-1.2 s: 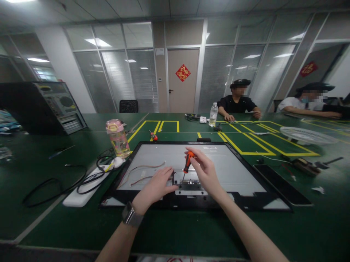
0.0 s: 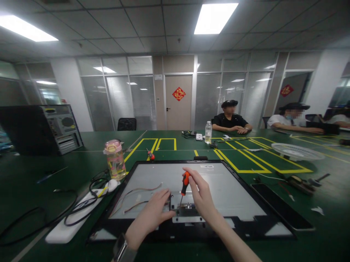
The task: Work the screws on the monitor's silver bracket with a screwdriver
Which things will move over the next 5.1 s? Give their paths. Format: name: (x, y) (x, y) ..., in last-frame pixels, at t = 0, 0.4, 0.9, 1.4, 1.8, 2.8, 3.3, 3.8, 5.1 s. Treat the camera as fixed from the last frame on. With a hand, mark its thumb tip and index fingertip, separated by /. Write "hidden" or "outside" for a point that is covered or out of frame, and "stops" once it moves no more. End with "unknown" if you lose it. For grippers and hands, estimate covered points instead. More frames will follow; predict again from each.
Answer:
right hand: (190, 177)/(183, 172) (186, 179)/(181, 174) (183, 182)/(179, 181) (186, 180)/(181, 180) (187, 180)/(181, 179) (187, 178)/(181, 175) (186, 180)/(181, 170) (185, 180)/(182, 176) (186, 178)/(182, 174)

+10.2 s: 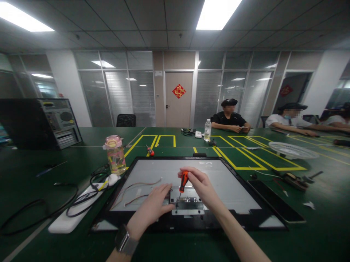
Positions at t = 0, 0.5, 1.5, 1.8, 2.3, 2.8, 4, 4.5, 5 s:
orange and black screwdriver: (183, 186) (183, 186) (183, 185) (183, 186) (182, 185) (183, 184) (195, 181) stops
right hand: (187, 173)/(181, 171) (188, 173)/(182, 172) (189, 172)/(181, 168) (186, 174)/(181, 170) (187, 173)/(180, 168) (186, 175)/(180, 166) (191, 170)/(190, 163) (191, 171)/(190, 166) (196, 166)/(191, 166)

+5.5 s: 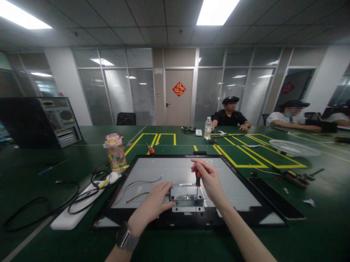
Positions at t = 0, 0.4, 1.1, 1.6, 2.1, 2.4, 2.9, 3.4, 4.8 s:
right hand: (197, 163)/(192, 164) (192, 167)/(192, 169) (198, 164)/(194, 166) (200, 165)/(196, 163) (197, 167)/(194, 168) (199, 168)/(194, 169) (197, 170)/(193, 171) (201, 165)/(194, 163) (197, 169)/(190, 167)

